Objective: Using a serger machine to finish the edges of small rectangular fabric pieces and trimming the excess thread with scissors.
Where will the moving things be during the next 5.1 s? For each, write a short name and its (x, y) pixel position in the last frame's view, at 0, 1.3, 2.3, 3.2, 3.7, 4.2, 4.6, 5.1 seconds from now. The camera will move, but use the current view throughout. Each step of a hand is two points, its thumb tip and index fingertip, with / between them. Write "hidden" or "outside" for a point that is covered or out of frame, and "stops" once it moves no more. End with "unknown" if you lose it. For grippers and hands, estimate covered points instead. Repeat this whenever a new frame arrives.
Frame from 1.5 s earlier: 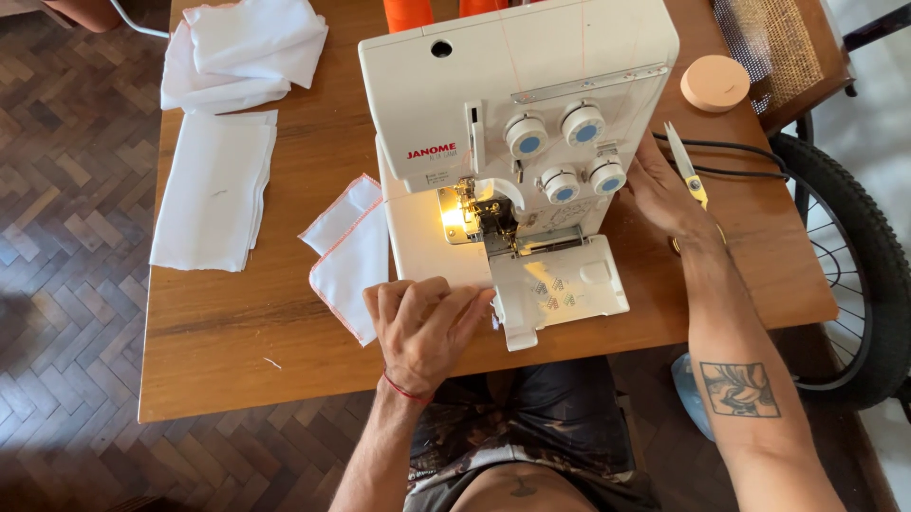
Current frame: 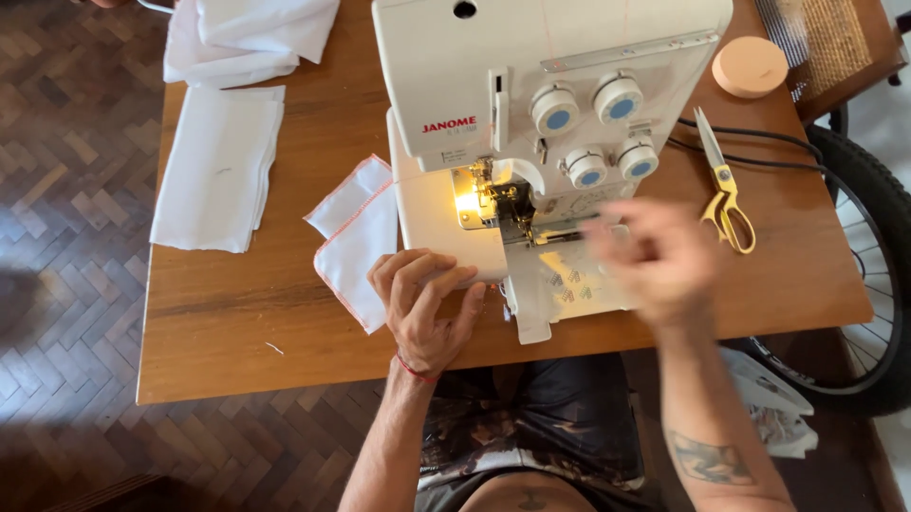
orange thread strand: hidden (517, 216) (529, 233) (533, 232) hidden hidden hidden hidden
left hand: (482, 279)/(472, 270) (515, 242)/(493, 212) (515, 254)/(518, 237) (514, 243)/(520, 247) (493, 235)/(508, 246) (503, 232)/(513, 245) (494, 236)/(512, 240) (490, 275)/(525, 253)
right hand: (583, 229)/(615, 246) (525, 220)/(526, 213) (535, 246)/(531, 243) (532, 252)/(524, 249) (726, 126)/(725, 125) outside outside (744, 25)/outside

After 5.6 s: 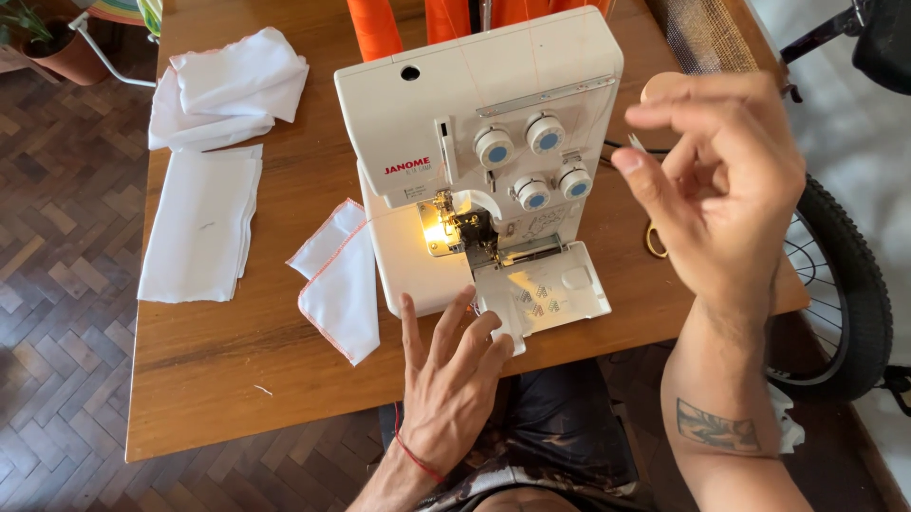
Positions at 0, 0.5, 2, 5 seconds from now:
left hand: (486, 341)/(501, 346) (496, 341)/(497, 344) (493, 326)/(487, 330) (470, 397)/(508, 393)
right hand: (626, 148)/(636, 129) (647, 86)/(634, 65) (584, 162)/(593, 179) unknown

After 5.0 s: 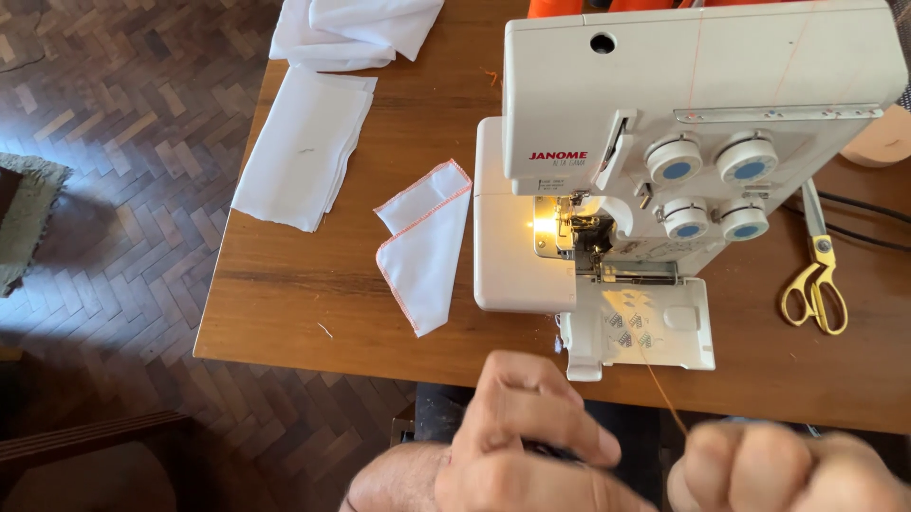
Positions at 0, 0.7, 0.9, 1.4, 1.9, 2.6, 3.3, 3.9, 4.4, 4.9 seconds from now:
gold-handled scissors: (821, 250) (821, 250) (821, 250) (821, 250) (821, 250) (821, 250) (821, 250) (841, 283) (661, 436) (630, 399)
orange thread strand: hidden (635, 319) (636, 339) (720, 393) (739, 409) (742, 416) (616, 309) (571, 276) (609, 320) (607, 343)
left hand: outside/(626, 510) (614, 372)/(571, 300) (620, 381)/(600, 306) (710, 407)/(723, 317) (727, 404)/(735, 387) (733, 413)/(743, 383) (608, 311)/(601, 308) (560, 279)/(554, 277) (604, 324)/(590, 317) (600, 346)/(588, 338)

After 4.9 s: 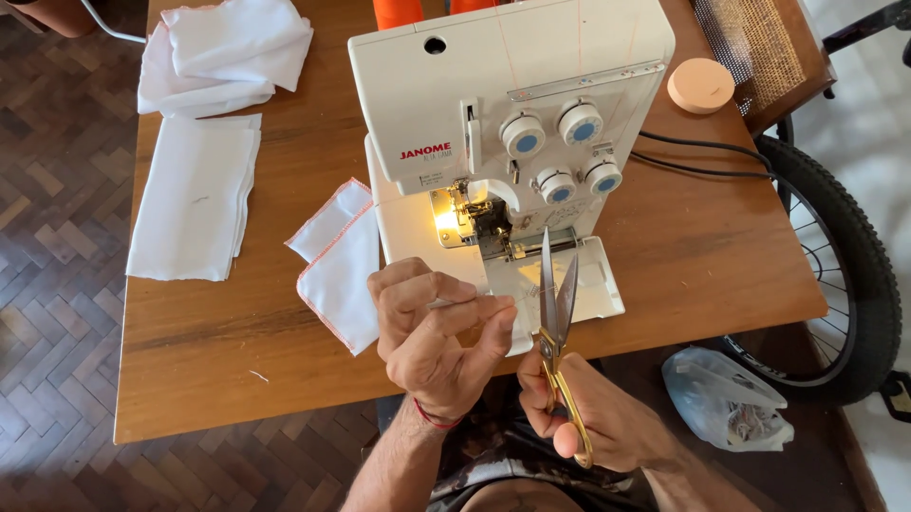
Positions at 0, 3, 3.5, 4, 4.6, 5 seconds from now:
gold-handled scissors: (551, 348) (712, 168) stops
orange thread strand: (514, 302) (511, 341) (583, 241) (490, 212) (483, 215) (482, 211)
left hand: (508, 306)/(498, 302) (497, 387)/(494, 418) (525, 305)/(509, 289) (419, 254)/(415, 237) (428, 265)/(423, 243) (433, 255)/(425, 239)
right hand: (568, 440)/(550, 403) (684, 457)/(649, 487) (589, 269)/(603, 266) (502, 204)/(497, 207) (497, 206)/(493, 215) (497, 205)/(490, 214)

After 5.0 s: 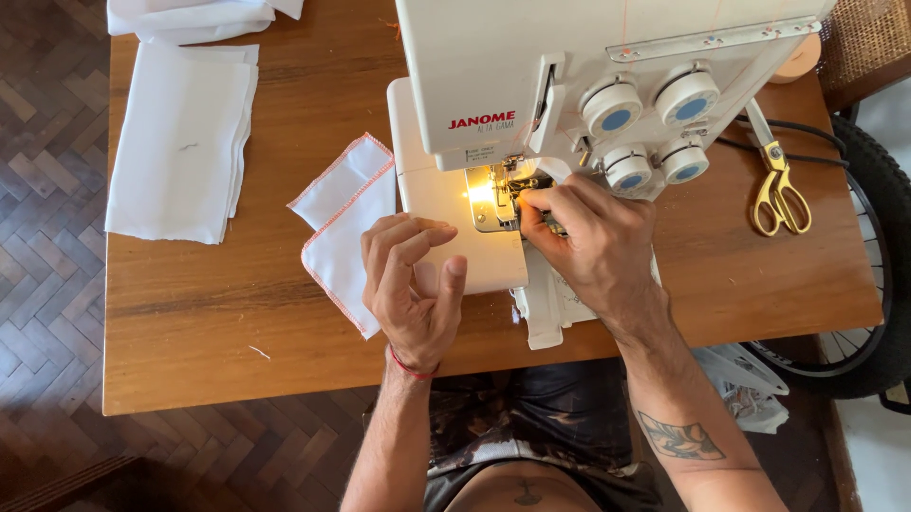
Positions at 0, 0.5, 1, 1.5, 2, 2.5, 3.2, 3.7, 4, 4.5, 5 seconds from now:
orange thread strand: (518, 198) (523, 194) (532, 189) (528, 188) (530, 203) (526, 217) (550, 204) (548, 205) (483, 280) (473, 317) (486, 322)
left hand: (463, 254)/(453, 232) (486, 200)/(511, 203) (493, 193)/(509, 191) (511, 191)/(523, 184) (517, 208)/(531, 207) (509, 219)/(524, 223) (474, 221)/(489, 223) (454, 283)/(469, 293) (423, 394)/(427, 402) (416, 490)/(413, 498) outside
right hand: (536, 192)/(528, 203) (535, 187)/(543, 210) (540, 183)/(540, 201) (533, 193)/(537, 192) (539, 204)/(540, 199) (517, 249)/(510, 242) (636, 252)/(620, 257) (573, 235)/(567, 233) (558, 208)/(561, 198) (546, 192)/(547, 184) (548, 191)/(549, 192)

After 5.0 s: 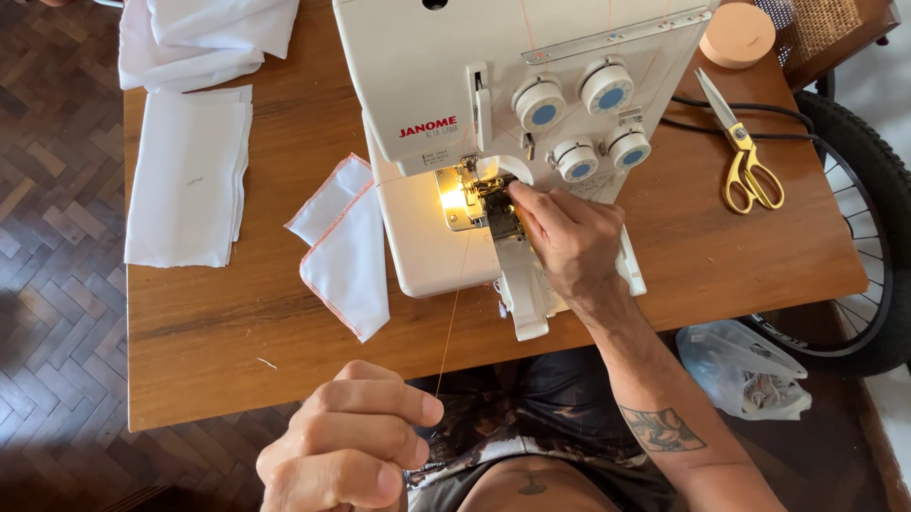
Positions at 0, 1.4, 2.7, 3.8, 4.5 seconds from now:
orange thread strand: (454, 306) (483, 318) (418, 183) hidden hidden
left hand: (380, 485)/(390, 479) (408, 467)/(415, 482) (458, 214)/(417, 187) (471, 245)/(471, 128) (448, 242)/(436, 139)
right hand: (517, 188)/(516, 189) (526, 232)/(534, 224) (490, 168)/(488, 173) (501, 222)/(487, 170) (506, 253)/(510, 219)

